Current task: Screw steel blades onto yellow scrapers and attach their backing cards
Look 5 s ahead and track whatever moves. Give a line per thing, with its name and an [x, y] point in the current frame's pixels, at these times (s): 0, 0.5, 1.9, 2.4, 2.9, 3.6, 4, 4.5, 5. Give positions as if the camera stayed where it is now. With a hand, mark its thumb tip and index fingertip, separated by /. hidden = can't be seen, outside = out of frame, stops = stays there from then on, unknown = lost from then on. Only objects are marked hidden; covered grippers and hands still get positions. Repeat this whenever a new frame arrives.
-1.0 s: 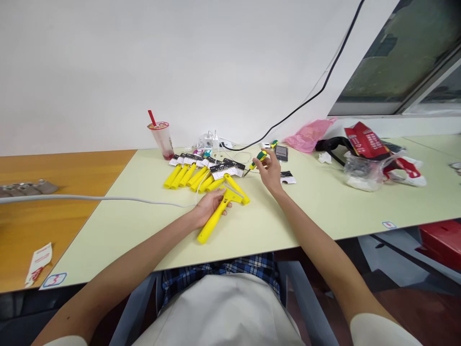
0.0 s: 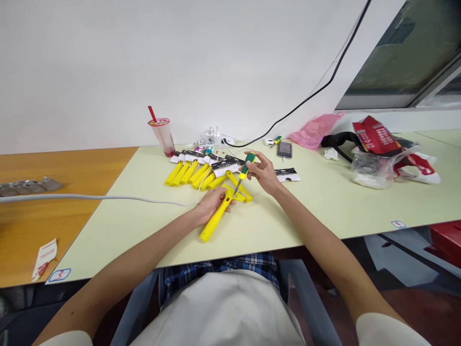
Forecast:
green and yellow screwdriver: [245, 170] [247, 169] [248, 169] [249, 171] [248, 172] [250, 169] [259, 170] [238, 182] [239, 184]
left hand: [227, 188]/[229, 190] [230, 190]/[229, 189] [235, 193]/[230, 192] [240, 195]/[232, 193] [241, 199]/[233, 193] [242, 203]/[233, 194] stops
right hand: [247, 162]/[245, 154] [249, 160]/[249, 152] [250, 161]/[247, 152] [247, 162]/[251, 160] [245, 162]/[252, 163] [251, 154]/[258, 160] [246, 156]/[255, 162] [223, 192]/[234, 187] [225, 193]/[236, 188]

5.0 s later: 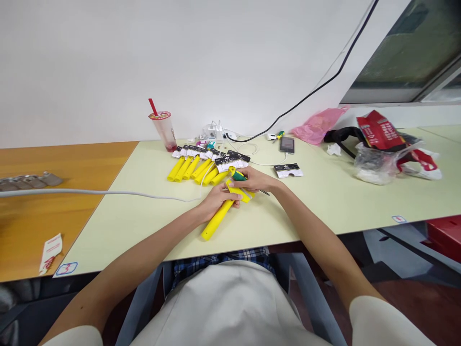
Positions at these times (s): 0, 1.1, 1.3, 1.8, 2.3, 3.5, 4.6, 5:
yellow scraper with steel blade: [225, 209] [221, 193] [224, 175] [223, 161] [224, 189] [225, 196] [226, 189] [230, 190]
green and yellow screwdriver: [243, 179] [289, 152] [288, 154] [289, 155] [297, 154] [252, 175] [249, 173] [251, 171]
left hand: [244, 197]/[237, 189] [241, 176]/[231, 171] [241, 154]/[229, 152] [242, 142]/[232, 144] [240, 175]/[234, 174] [239, 177]/[230, 178] [225, 167]/[222, 175] [226, 166]/[225, 172]
right hand: [229, 188]/[240, 183] [278, 154]/[285, 146] [277, 156]/[284, 148] [278, 157]/[283, 148] [283, 152]/[290, 149] [236, 180]/[246, 187] [232, 171]/[242, 182] [233, 170]/[245, 178]

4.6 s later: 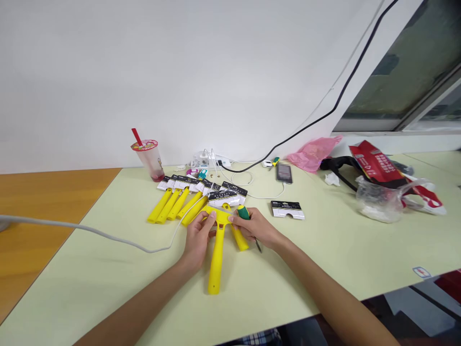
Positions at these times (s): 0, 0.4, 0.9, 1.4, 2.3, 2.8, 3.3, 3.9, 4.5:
yellow scraper with steel blade: [219, 240] [224, 243] [224, 239] [225, 234] [223, 201] [204, 193] [200, 213] [209, 230] [205, 238]
green and yellow screwdriver: [247, 219] [249, 218] [252, 216] [254, 215] [267, 189] [231, 191] [186, 186] [218, 153] [215, 183]
left hand: [218, 212]/[214, 218] [219, 213]/[218, 216] [218, 211]/[217, 213] [219, 212]/[216, 210] [238, 217]/[231, 187] [227, 209]/[213, 171] [218, 203]/[202, 183] [214, 220]/[209, 204] [212, 235]/[210, 211]
right hand: [226, 218]/[238, 229] [227, 218]/[242, 224] [231, 214]/[246, 223] [235, 209]/[245, 222] [238, 182]/[250, 199] [202, 185]/[235, 203] [162, 191]/[196, 201] [199, 143]/[202, 132] [208, 192]/[206, 179]

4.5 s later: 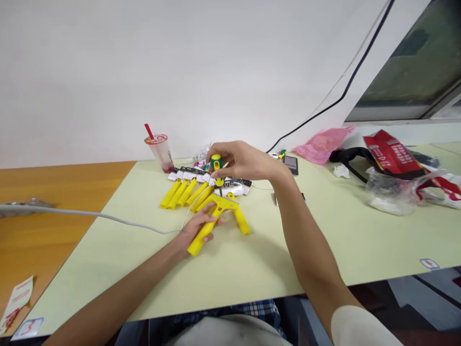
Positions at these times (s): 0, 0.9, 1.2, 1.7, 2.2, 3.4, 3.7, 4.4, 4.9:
green and yellow screwdriver: [218, 170] [212, 176] [211, 176] stops
right hand: [211, 178]/[210, 167] [205, 183]/[210, 172] [205, 183]/[206, 172] [202, 186]/[210, 171] [208, 185]/[203, 177] [202, 186]/[200, 179] [208, 188]/[202, 181] [205, 185]/[201, 178] [204, 187]/[200, 179]

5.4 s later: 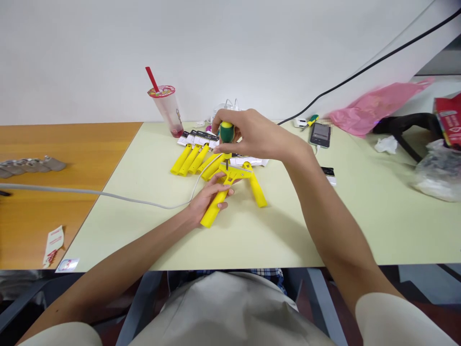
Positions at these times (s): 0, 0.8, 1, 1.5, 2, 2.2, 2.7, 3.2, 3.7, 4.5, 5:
green and yellow screwdriver: [227, 138] [229, 141] [227, 142] [226, 142] [227, 141] [227, 140] [227, 134] [229, 130] [240, 136] [238, 139] [235, 137]
left hand: [231, 188]/[226, 174] [230, 187]/[226, 173] [230, 188]/[226, 173] [230, 188]/[225, 174] [232, 189]/[224, 177] [232, 190]/[225, 177] [227, 186]/[221, 171] [226, 185]/[221, 171] [226, 185]/[222, 170] [224, 184]/[219, 171] [223, 181]/[215, 172]
right hand: [218, 150]/[216, 138] [226, 155]/[211, 134] [222, 151]/[214, 140] [222, 154]/[215, 143] [215, 157]/[223, 143] [216, 158]/[224, 142] [214, 146]/[217, 135] [215, 143]/[219, 132] [225, 147]/[231, 136] [232, 149]/[229, 141] [232, 148]/[225, 142]

